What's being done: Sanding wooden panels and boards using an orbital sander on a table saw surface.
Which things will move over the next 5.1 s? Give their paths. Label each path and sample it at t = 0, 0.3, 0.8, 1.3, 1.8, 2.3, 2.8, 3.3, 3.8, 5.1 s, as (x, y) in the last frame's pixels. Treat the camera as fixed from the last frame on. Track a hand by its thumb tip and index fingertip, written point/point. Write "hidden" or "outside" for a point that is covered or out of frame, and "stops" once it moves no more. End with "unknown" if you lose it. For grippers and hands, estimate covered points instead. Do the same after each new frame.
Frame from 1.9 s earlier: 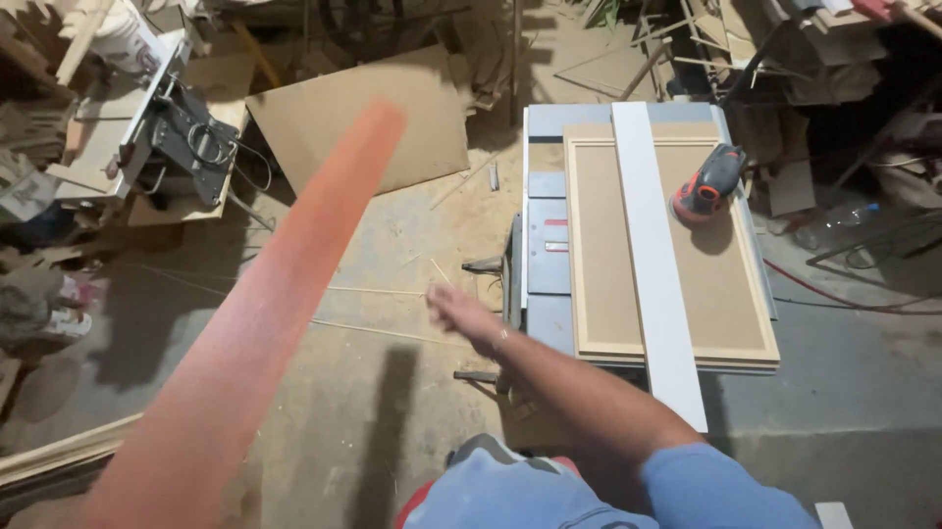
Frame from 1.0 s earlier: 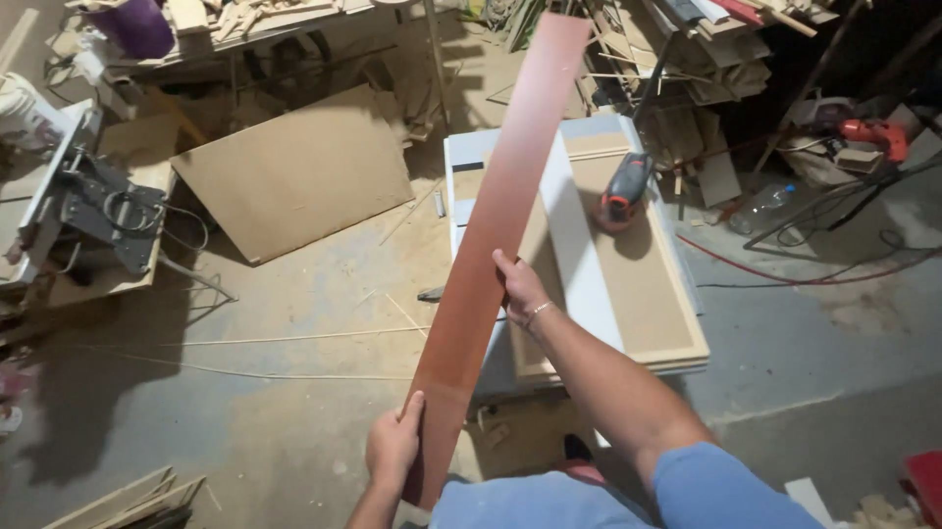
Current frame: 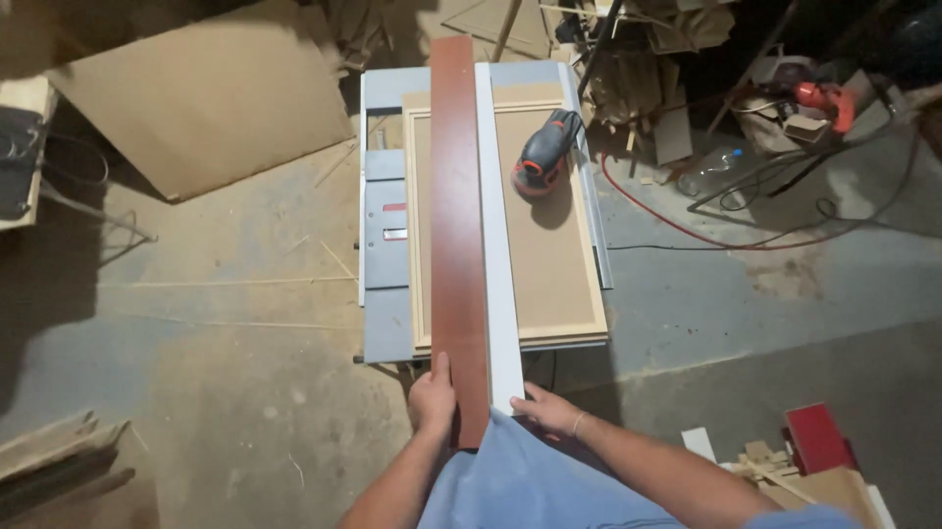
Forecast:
reddish-brown board: (459, 235) (480, 232) (495, 215) (494, 213) (499, 201) stops
white board: (497, 242) (544, 253) (544, 253) hidden hidden hidden hidden hidden hidden hidden
orange and black orbital sander: (545, 153) (545, 153) (545, 153) (545, 153) (548, 152) (547, 140) (617, 75) (589, 82) (566, 90) (533, 87)
left hand: (441, 355)/(444, 396) (470, 352)/(477, 389) (515, 367)/(468, 369) (539, 372)/(491, 348) (613, 289)/(580, 278) (614, 284)/(584, 280) (592, 187)/(556, 197) (586, 178)/(546, 189) (596, 172)/(546, 182) (596, 170)/(546, 181)
right hand: (511, 403)/(508, 398) (539, 451)/(539, 452) (641, 397)/(652, 400) (648, 235)/(642, 225) (559, 172)/(529, 165) (586, 128)/(562, 106) (635, 55)/(620, 29) (600, 60)/(578, 46) (577, 69)/(550, 49) (547, 70)/(515, 51)

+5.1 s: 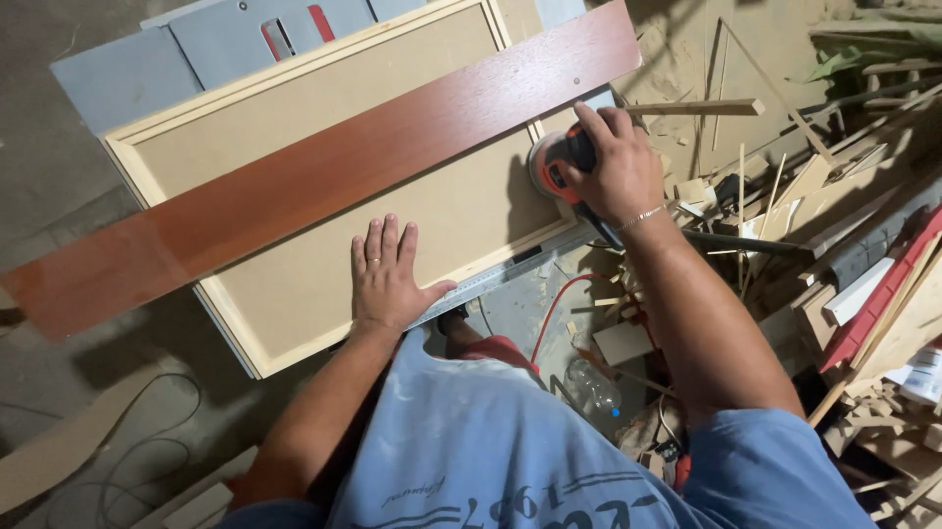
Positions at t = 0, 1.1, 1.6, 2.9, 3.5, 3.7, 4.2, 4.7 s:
orange and black orbital sander: (567, 162) (561, 160) (570, 178) (573, 233) (488, 274) (523, 256) (492, 271) (519, 252)
framed MDF panel: (353, 209) (348, 211) (348, 207) (342, 206) (345, 216) (350, 213) (365, 206) (379, 204)
left hand: (453, 287)/(412, 226) (455, 286)/(412, 225) (452, 287)/(412, 226) (450, 284)/(410, 225) (431, 270)/(412, 226) (429, 270)/(411, 227) (432, 272)/(405, 231) (298, 303)/(228, 297)
right hand: (563, 173)/(579, 111) (560, 171)/(562, 106) (573, 193)/(576, 128) (568, 249)/(590, 188) (494, 306)/(495, 236) (521, 284)/(533, 220) (488, 293)/(498, 227) (517, 275)/(525, 210)

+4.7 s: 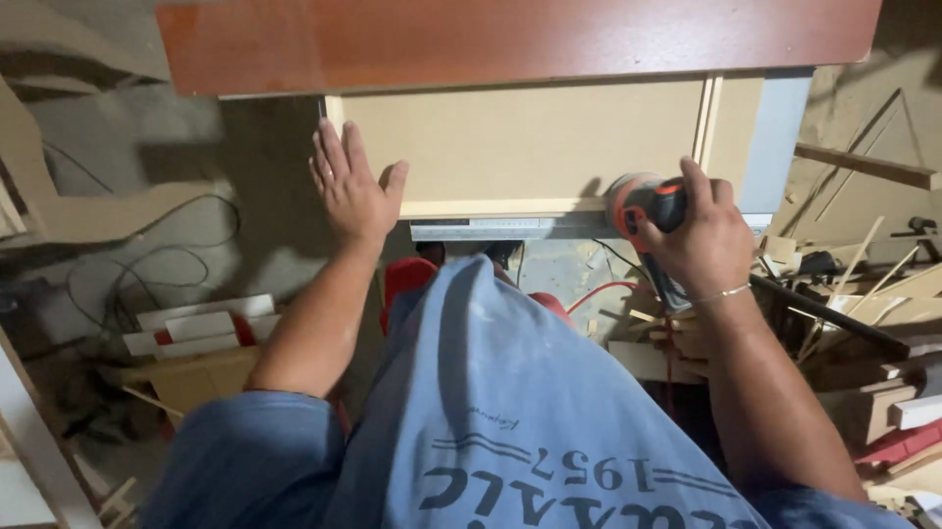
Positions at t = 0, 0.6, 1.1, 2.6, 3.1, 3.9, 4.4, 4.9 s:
reddish-brown board: (515, 40) (515, 40) (515, 40) (515, 40) (515, 40) (515, 40) (489, 44) (500, 27)
orange and black orbital sander: (649, 209) (535, 208) (441, 211) (413, 212) (463, 219) (323, 213) (288, 187) (294, 178)
left hand: (408, 167)/(352, 129) (404, 165)/(357, 127) (398, 157)/(353, 126) (356, 161)/(345, 130) (344, 176)/(336, 129) (321, 176)/(330, 124) (298, 109)/(314, 77) (344, 21)/outside
right hand: (641, 229)/(685, 166) (523, 229)/(553, 164) (438, 247)/(439, 174) (423, 247)/(416, 172) (458, 246)/(470, 175) (328, 251)/(328, 183) (291, 221)/(299, 148) (294, 209)/(307, 139)

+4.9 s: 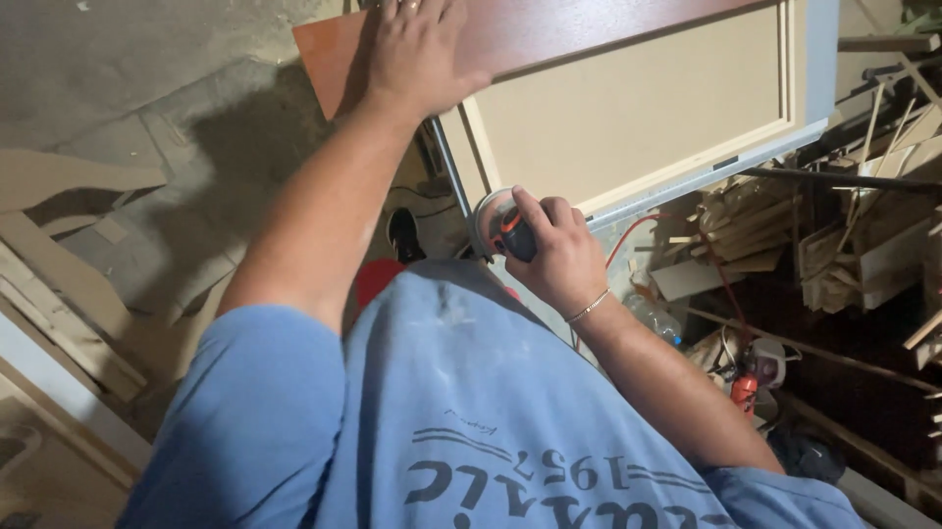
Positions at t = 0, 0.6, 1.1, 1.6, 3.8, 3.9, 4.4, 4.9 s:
reddish-brown board: (581, 26) (574, 25) (572, 20) (585, 7) (573, 23) (571, 23) (566, 29) (563, 29)
orange and black orbital sander: (509, 231) (483, 163) (488, 154) (487, 154) (492, 221) (507, 233) (571, 228) (494, 184)
left hand: (485, 72)/outside (508, 58)/outside (504, 53)/outside (507, 52)/outside (504, 51)/outside (504, 52)/outside (506, 53)/(458, 7) (507, 52)/(459, 10)
right hand: (512, 257)/(516, 192) (479, 186)/(492, 112) (488, 176)/(502, 99) (483, 177)/(494, 98) (511, 258)/(497, 191) (523, 271)/(513, 208) (569, 257)/(590, 199) (485, 210)/(507, 140)

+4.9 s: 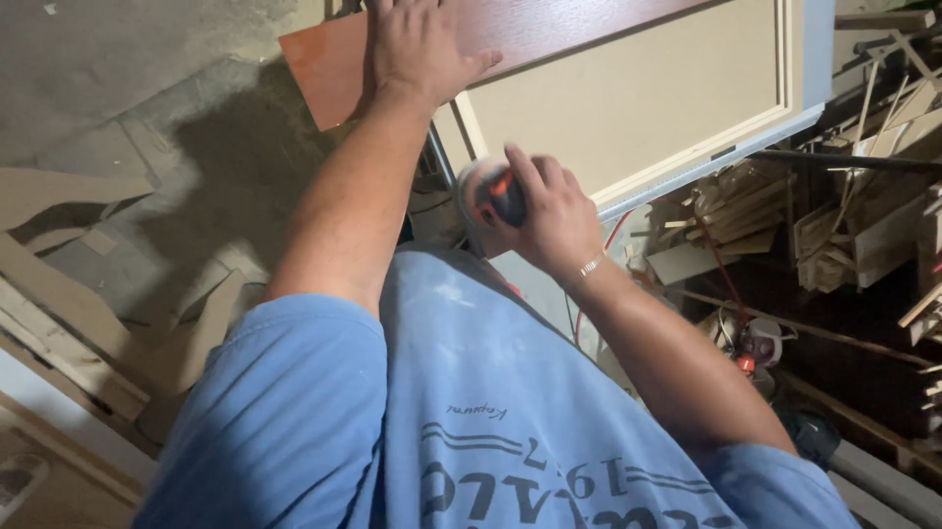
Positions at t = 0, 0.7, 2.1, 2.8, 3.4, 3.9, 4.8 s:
reddish-brown board: (559, 26) (548, 13) outside outside outside stops
orange and black orbital sander: (497, 194) (500, 225) (841, 100) (857, 75) (858, 24) (853, 7) outside
framed MDF panel: (603, 85) (603, 85) (672, 50) (680, 37) (625, 48) (644, 19) (586, 46)
left hand: (503, 53)/(452, 11) (500, 56)/outside (557, 66)/outside (643, 39)/outside (719, 159)/(736, 107) (699, 26)/outside (696, 170)/(717, 126)
right hand: (489, 221)/(509, 149) (484, 251)/(507, 189) (837, 113)/(893, 57) (848, 93)/(897, 29) (850, 42)/outside (842, 31)/outside outside

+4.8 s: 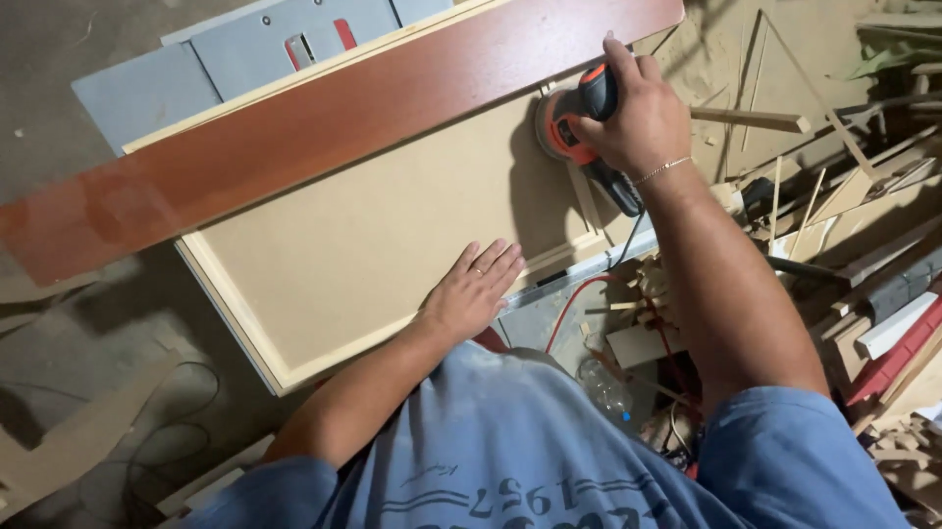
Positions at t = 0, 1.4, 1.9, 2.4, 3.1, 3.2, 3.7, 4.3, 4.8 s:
reddish-brown board: (339, 118) (339, 118) (339, 118) (339, 118) (339, 118) (339, 118) (347, 115) (377, 131) (393, 135)
orange and black orbital sander: (581, 118) (590, 204) (570, 142) (602, 208) (570, 275) (577, 289) (599, 359) (593, 373) (595, 375)
framed MDF panel: (368, 191) (357, 200) (358, 198) (359, 200) (371, 204) (372, 203) (396, 224) stops
left hand: (508, 304)/(523, 261) (504, 299)/(520, 259) (495, 292)/(515, 265) (506, 297)/(522, 257) (506, 312)/(515, 255) (507, 314)/(514, 258) (405, 147)/(357, 71) (391, 200)/(388, 102) (416, 143)/(374, 142)
right hand: (577, 128)/(610, 44) (589, 210)/(628, 141) (568, 145)/(604, 68) (605, 219)/(634, 147) (567, 298)/(594, 237) (570, 311)/(601, 256) (602, 371)/(636, 326) (591, 381)/(626, 336) (591, 384)/(627, 341)

